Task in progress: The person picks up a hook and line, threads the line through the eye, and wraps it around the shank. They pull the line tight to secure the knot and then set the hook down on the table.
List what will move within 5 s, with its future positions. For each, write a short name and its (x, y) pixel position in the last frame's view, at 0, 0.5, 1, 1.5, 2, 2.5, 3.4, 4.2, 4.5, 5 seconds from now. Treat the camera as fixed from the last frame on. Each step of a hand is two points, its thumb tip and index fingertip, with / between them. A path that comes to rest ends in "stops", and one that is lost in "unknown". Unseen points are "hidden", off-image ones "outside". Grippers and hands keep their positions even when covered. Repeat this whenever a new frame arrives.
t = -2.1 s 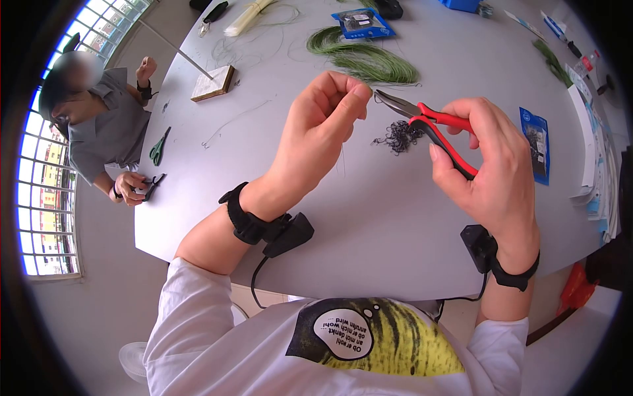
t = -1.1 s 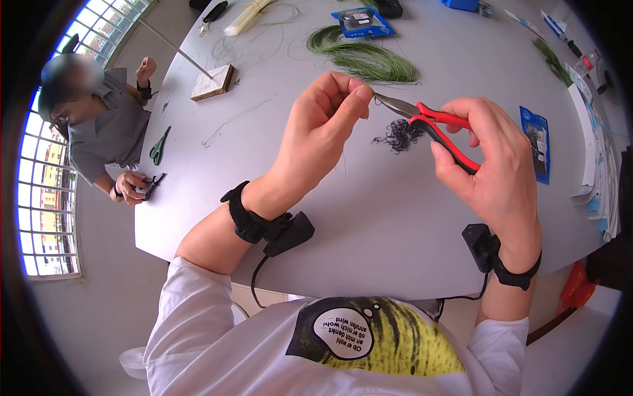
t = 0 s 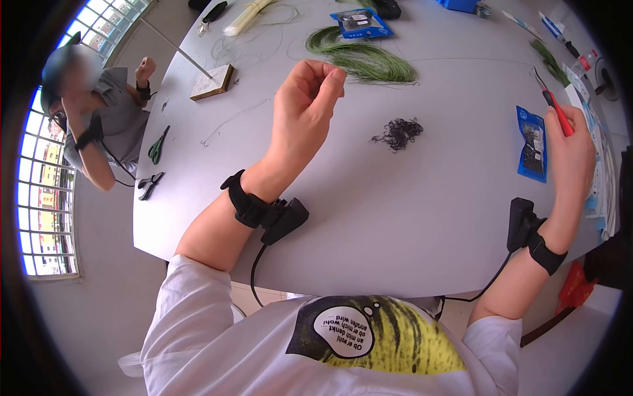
red-handled needle-nose pliers: (550, 98) (556, 101) (370, 190) (362, 198) stops
small black fishing hook: (531, 70) (540, 76) (473, 93) (473, 93) (473, 93) (473, 93) (473, 93) (473, 93) hidden hidden
thin green fishing line with tied hook: (347, 71) (348, 73) (369, 80) (390, 96) (432, 63) (415, 61) (427, 62) (399, 35) (407, 43) (423, 65)
left hand: (339, 72)/(340, 78) (341, 73)/(340, 79) (360, 81)/(360, 84) (372, 103)/(373, 100) (420, 67)/(410, 67) (406, 66)/(392, 67) (412, 67)/(398, 67) (386, 43)/(375, 41) (388, 48)/(382, 45) (408, 73)/(397, 64)
right hand: (551, 110)/(560, 114) (559, 112)/(567, 115) (397, 205)/(399, 173) (387, 208)/(382, 181) (446, 79)/(441, 53) (435, 78)/(439, 72) unknown

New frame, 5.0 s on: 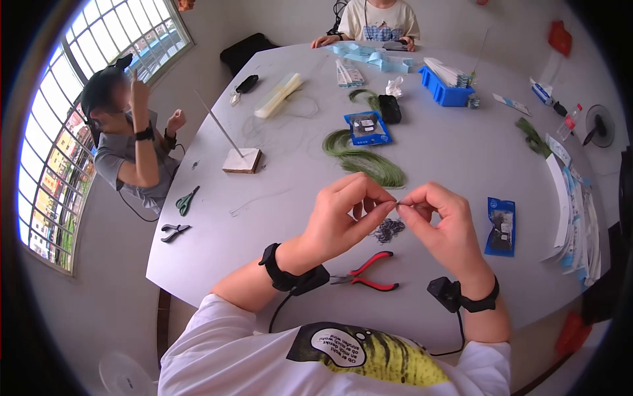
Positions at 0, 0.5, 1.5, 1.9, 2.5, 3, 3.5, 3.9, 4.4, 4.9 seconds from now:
right hand: (404, 209)/(408, 207) (405, 210)/(408, 209) (406, 207)/(407, 205) (407, 206)/(409, 207) (406, 205)/(409, 206) (408, 205)/(411, 204) (407, 206)/(409, 208) (407, 207)/(408, 208) (409, 205)/(411, 206) (419, 201)/(423, 205)

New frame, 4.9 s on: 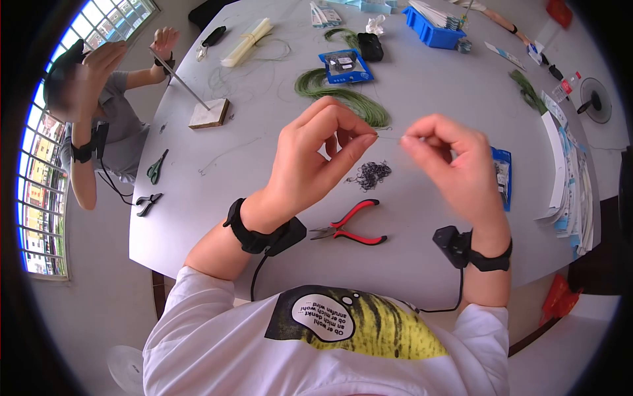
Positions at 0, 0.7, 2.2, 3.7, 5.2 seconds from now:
thin green fishing line with tied hook: (392, 138) (442, 168) hidden hidden (208, 169)
thin green fishing line strand: hidden hidden hidden (377, 128) (362, 153)
left hand: (368, 142)/(361, 137) (398, 188)/(399, 194) (357, 168)/(358, 168) (190, 174)/(184, 170) (350, 145)/(355, 159)
right hand: (409, 139)/(415, 144) (470, 127)/(460, 112) (456, 128)/(459, 124) (383, 130)/(389, 128) (364, 157)/(372, 155)

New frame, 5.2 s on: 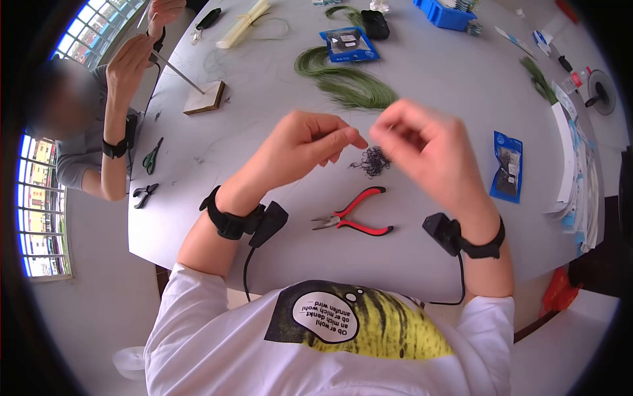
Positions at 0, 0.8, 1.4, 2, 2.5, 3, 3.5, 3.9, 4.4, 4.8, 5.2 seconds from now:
thin green fishing line strand: (369, 140) (377, 126) (372, 121) (355, 110) (356, 115) (357, 122) (360, 129) (366, 133) stops
small black fishing hook: hidden hidden hidden hidden hidden hidden hidden hidden hidden (399, 145) (411, 123)
left hand: (354, 131)/(360, 145) (321, 144)/(322, 148) (365, 129)/(373, 124) (342, 108)/(347, 114) (348, 114)/(347, 121) (349, 117)/(350, 126) (353, 126)/(354, 132) (360, 130)/(361, 138) stops
right hand: (371, 146)/(379, 143) (417, 107)/(422, 115) (383, 119)/(385, 122) (384, 157)/(384, 149) (365, 166)/(360, 162) (396, 149)/(396, 144) (400, 148)/(399, 144) (395, 139)/(395, 141) (406, 148)/(407, 146) (406, 148)/(411, 148) (415, 127)/(418, 126)

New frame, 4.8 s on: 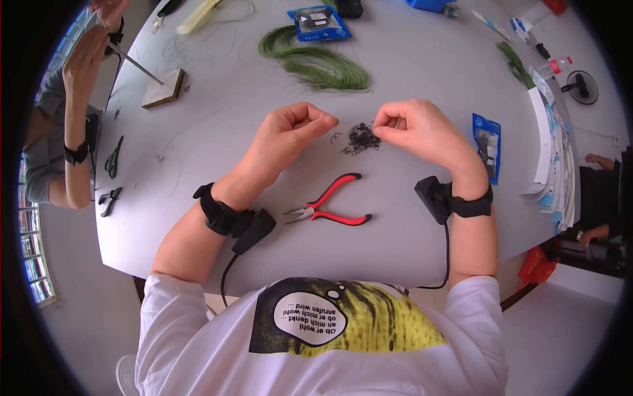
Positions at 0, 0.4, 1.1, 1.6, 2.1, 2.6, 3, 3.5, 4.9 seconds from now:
small black fishing hook: (373, 129) (385, 105) (367, 90) (357, 100) (342, 115) (345, 119) stops
right hand: (380, 132)/(385, 131) (389, 110)/(393, 109) (376, 87)/(377, 85) (378, 93)/(381, 92) (349, 115)/(353, 114) (354, 121)/(356, 116) (358, 120)/(364, 116) (357, 125)/(363, 123) (359, 131)/(368, 124)

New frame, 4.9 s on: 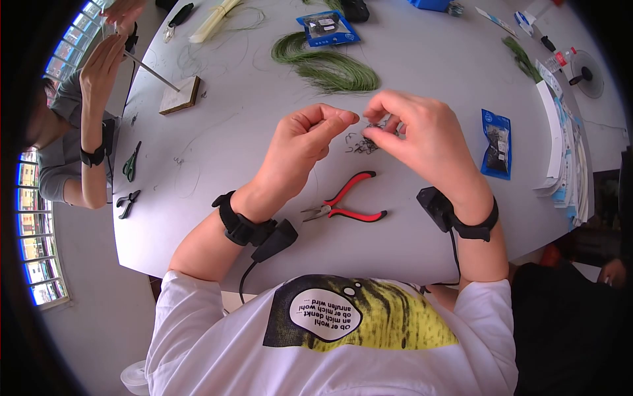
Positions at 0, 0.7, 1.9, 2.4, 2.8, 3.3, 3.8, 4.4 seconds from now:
thin green fishing line strand: (359, 117) (361, 120) (362, 121) (347, 109) (333, 141) (378, 109) (396, 114) (387, 117)
left hand: (344, 112)/(352, 120) (351, 119)/(354, 126) (353, 122)/(353, 124) (339, 106)/(342, 113) (327, 90)/(329, 98) (332, 99)/(331, 106) (341, 114)/(340, 120) (355, 128)/(352, 133)
right hand: (371, 127)/(379, 120) (371, 122)/(377, 119) (375, 122)/(381, 119) (345, 147)/(343, 111) (370, 136)/(372, 155) (492, 87)/(492, 106) (470, 87)/(456, 74) (422, 105)/(418, 103)

